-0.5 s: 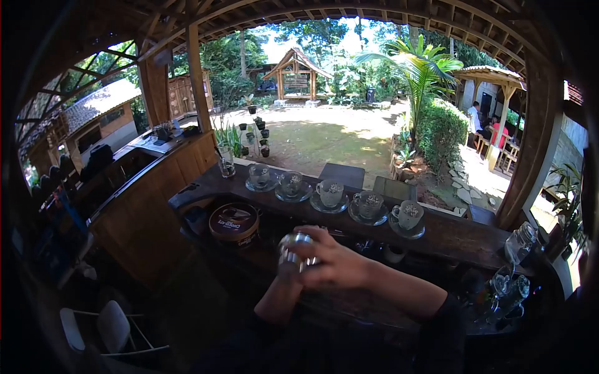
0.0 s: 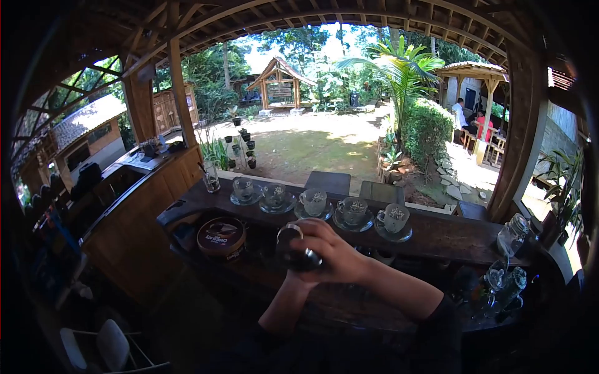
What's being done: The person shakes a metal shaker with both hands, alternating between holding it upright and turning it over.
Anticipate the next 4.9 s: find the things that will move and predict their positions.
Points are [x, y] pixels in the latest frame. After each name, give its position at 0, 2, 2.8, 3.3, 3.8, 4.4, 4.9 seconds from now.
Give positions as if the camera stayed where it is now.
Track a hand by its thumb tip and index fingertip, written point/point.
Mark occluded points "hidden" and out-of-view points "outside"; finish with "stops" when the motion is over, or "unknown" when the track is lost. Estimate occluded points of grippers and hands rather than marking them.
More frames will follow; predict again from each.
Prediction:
stainless steel cocktail shaker: [299, 248] [289, 242] [280, 260] [291, 255] [268, 292] [285, 267] [312, 248]
left hand: [291, 238]/[301, 232] [284, 240]/[299, 233] [278, 245]/[290, 240] [284, 247]/[298, 241] [280, 245]/[290, 244] [284, 242]/[295, 233] [300, 247]/[312, 242]
right hand: [302, 295]/[287, 304] [284, 270]/[282, 241] [282, 285]/[277, 257] [287, 288]/[284, 255] [279, 321]/[264, 329] [295, 293]/[282, 291] [300, 304]/[302, 294]

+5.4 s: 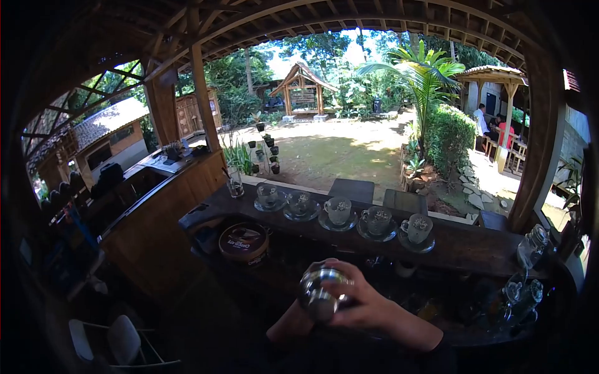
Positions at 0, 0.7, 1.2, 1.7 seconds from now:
stainless steel cocktail shaker: [324, 292] [325, 274] [465, 245] [526, 338]
left hand: [317, 264]/[331, 262] [324, 257]/[336, 255] [435, 231]/[442, 227] [533, 257]/[539, 252]
right hand: [329, 320]/[328, 306] [328, 299]/[332, 279] [440, 281]/[500, 266] unknown

